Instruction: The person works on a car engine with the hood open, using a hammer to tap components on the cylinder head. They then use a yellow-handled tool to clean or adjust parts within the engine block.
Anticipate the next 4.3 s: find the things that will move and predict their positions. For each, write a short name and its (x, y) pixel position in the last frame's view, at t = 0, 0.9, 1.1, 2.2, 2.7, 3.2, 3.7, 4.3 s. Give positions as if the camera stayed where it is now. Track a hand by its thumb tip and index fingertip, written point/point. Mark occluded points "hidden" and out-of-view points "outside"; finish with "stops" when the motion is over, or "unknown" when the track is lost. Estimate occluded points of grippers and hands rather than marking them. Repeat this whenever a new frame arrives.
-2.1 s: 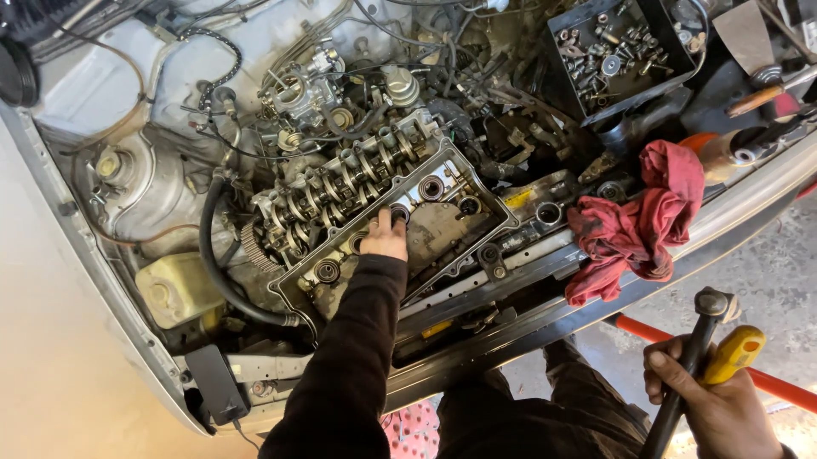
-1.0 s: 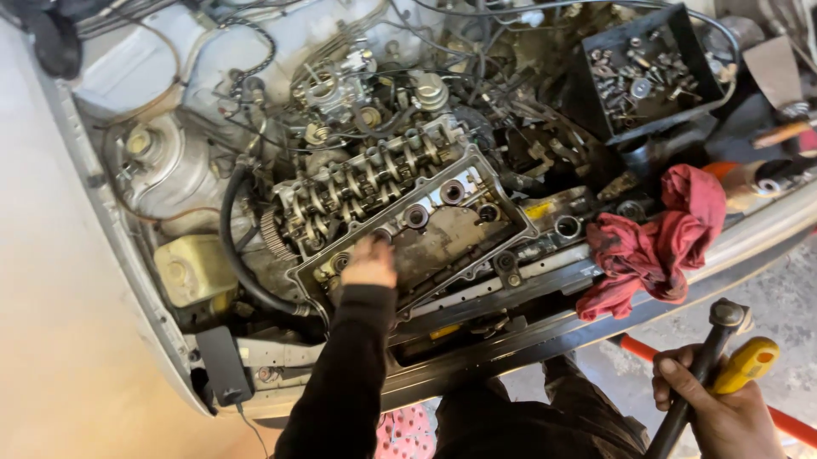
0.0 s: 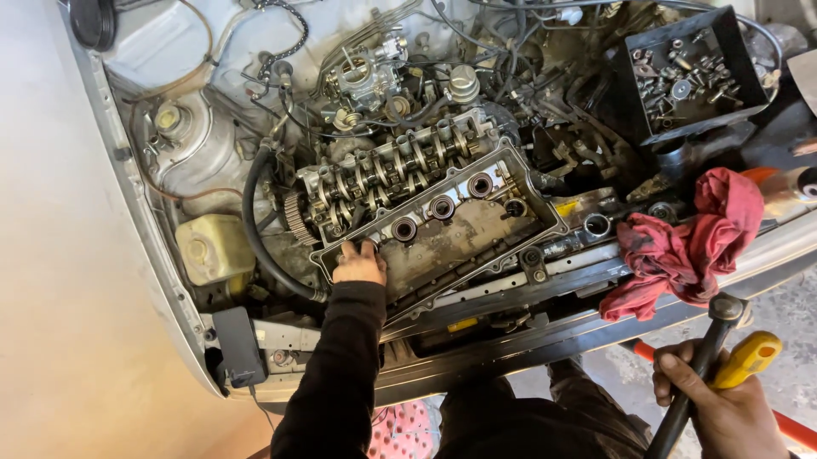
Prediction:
ball-peen hammer with dark handle: (697, 370) (700, 367) (699, 368) (702, 368) (701, 362) (700, 362) (695, 359) (613, 328)
yellow-handled screwdriver: (742, 363) (745, 363) (745, 365) (744, 364) (743, 359) (742, 358) (736, 356) (649, 313)
left hand: (377, 259)/(368, 248) (377, 251)/(353, 254) (381, 252)/(354, 254) (371, 267)/(357, 256) (378, 263)/(373, 257) (372, 264)/(371, 259) (374, 258)/(368, 256) (575, 373)/(565, 341)
right hand: (667, 361)/(679, 360) (670, 359)/(682, 358) (668, 360)/(681, 359) (670, 361)/(680, 358) (666, 357)/(677, 359) (667, 356)/(673, 358) (663, 353)/(668, 356) (597, 313)/(600, 309)

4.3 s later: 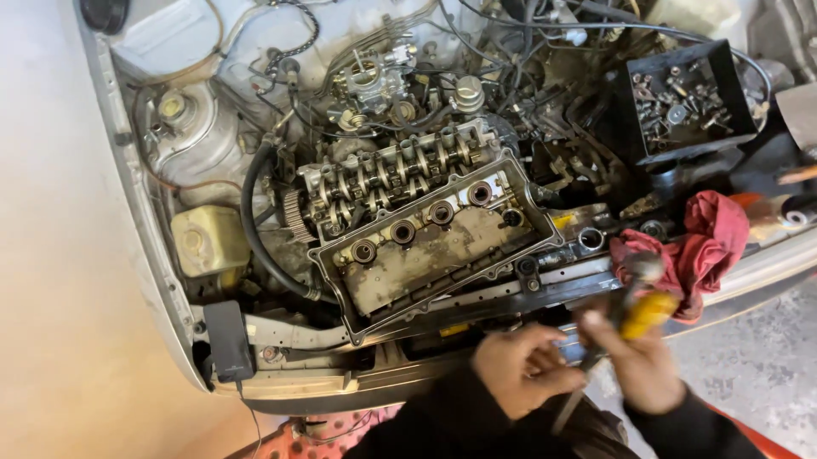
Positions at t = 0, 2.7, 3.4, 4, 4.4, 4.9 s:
ball-peen hammer with dark handle: (605, 334) hidden (333, 288) (294, 244) (283, 210) (283, 205)
yellow-handled screwdriver: (642, 319) (257, 366) (257, 366) (257, 366) hidden hidden
metal engine valve cover: (434, 246) (434, 246) (447, 259) (424, 221) (400, 187) (394, 185)
right hand: (591, 319)/(593, 315) (323, 347)/(317, 318) (553, 196)/(557, 193) (551, 163)/(536, 161) (517, 130)/(504, 134) (503, 134)/(494, 136)

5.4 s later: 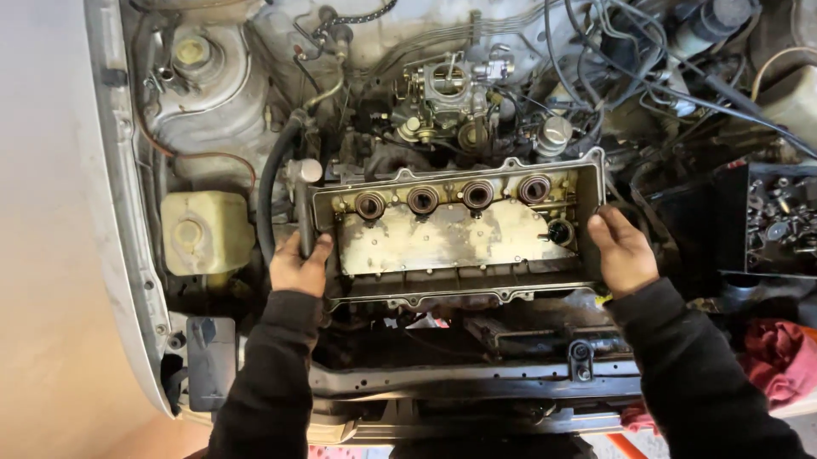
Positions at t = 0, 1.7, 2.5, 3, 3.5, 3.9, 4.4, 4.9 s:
ball-peen hammer with dark handle: (305, 219) (298, 192) (527, 190) (512, 191) (500, 205) (496, 208) (497, 198) (524, 200)
metal engine valve cover: (460, 232) (473, 217) (515, 220) (495, 219) stops
left hand: (326, 238)/(315, 236) (327, 207)/(317, 212) (508, 205)/(523, 174) (495, 205)/(512, 173) (477, 211)/(501, 187) (474, 212)/(498, 188) (473, 207)/(497, 184) (503, 208)/(528, 183)

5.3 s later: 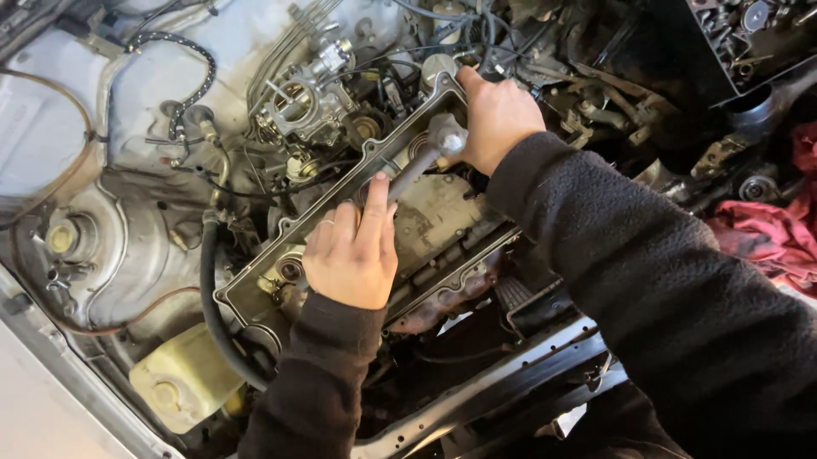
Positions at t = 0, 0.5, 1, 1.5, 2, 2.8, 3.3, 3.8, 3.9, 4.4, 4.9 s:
ball-peen hammer with dark handle: (397, 186) (402, 181) (387, 203) (405, 218) (408, 222) (370, 226) (365, 229) (368, 226) (366, 224) (347, 232) (267, 304)
left hand: (390, 208)/(382, 170) (390, 211)/(382, 171) (379, 222)/(369, 188) (373, 253)/(391, 203) (388, 257)/(407, 211) (369, 247)/(359, 214) (360, 241)/(347, 212) (362, 239)/(349, 209) (362, 238)/(351, 209) (345, 251)/(328, 218) (273, 316)/(248, 297)
right hand: (445, 159)/(468, 84) (446, 163)/(469, 89) (447, 150)/(476, 83) (442, 141)/(464, 90) (467, 114)/(482, 97) (462, 132)/(479, 99) (450, 152)/(474, 99) (448, 151)/(469, 102) (448, 150)/(470, 101) (450, 150)/(475, 95) (461, 171)/(489, 103)

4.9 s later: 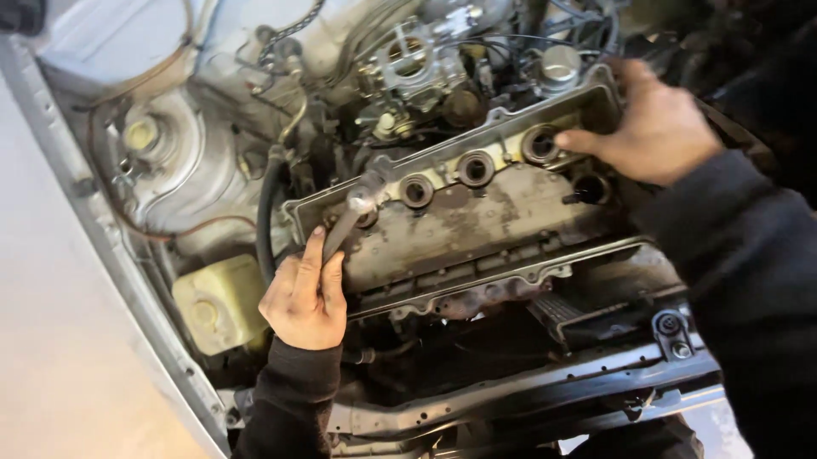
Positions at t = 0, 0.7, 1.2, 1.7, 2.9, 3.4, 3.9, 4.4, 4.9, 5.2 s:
ball-peen hammer with dark handle: (336, 238) (388, 201) (390, 201) (401, 208) (427, 197) (425, 205) (410, 189) (416, 232) (400, 218) (350, 242)
metal engine valve cover: (462, 207) (446, 203) (447, 205) (447, 209) (448, 213) (447, 212) (446, 213) (448, 212) (447, 210) (452, 205)
left hand: (338, 252)/(320, 227) (378, 222)/(377, 187) (381, 219)/(377, 187) (391, 224)/(391, 190) (414, 221)/(415, 185) (413, 224)/(415, 191) (406, 211)/(401, 176) (397, 237)/(405, 207) (372, 232)/(387, 200) (332, 255)/(343, 223)
right hand: (563, 142)/(615, 72) (476, 175)/(482, 103) (475, 176)/(480, 109) (485, 167)/(477, 111) (503, 131)/(484, 108) (505, 126)/(483, 109) (510, 129)/(485, 109) (511, 128)/(486, 105) stops

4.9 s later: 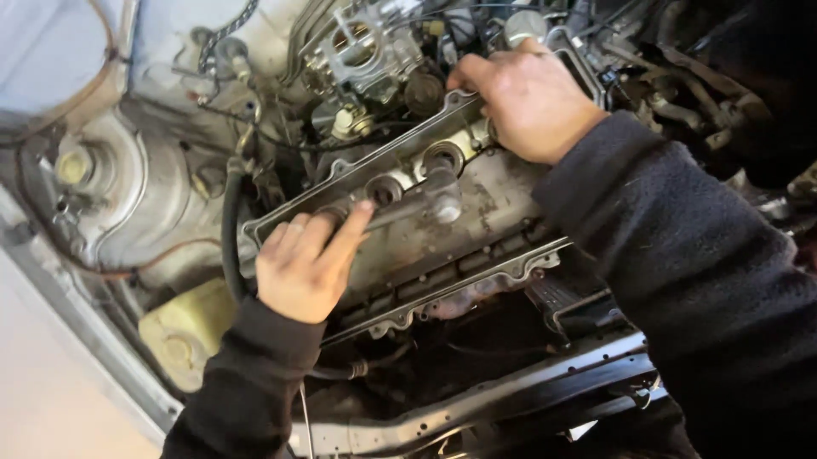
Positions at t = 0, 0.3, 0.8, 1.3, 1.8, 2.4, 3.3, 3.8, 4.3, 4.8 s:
ball-peen hammer with dark handle: (380, 218) (329, 249) (340, 245) (342, 236) (309, 250) (315, 257) (314, 250) (324, 245) (341, 242) (341, 242)
left hand: (352, 237)/(363, 201) (312, 264)/(319, 230) (321, 261)/(328, 226) (328, 257)/(327, 222) (313, 272)/(298, 242) (313, 277)/(296, 249) (317, 270)/(295, 245) (324, 271)/(302, 241) (337, 273)/(322, 234) (334, 270)/(318, 233)
right hand: (496, 99)/(461, 80) (495, 101)/(466, 79) (491, 102)/(460, 84) (493, 105)/(461, 85) (488, 112)/(459, 87) (394, 210)/(398, 155) (397, 211)/(397, 157) (395, 211)/(395, 157) (406, 170)/(374, 145) (413, 166)/(379, 145)

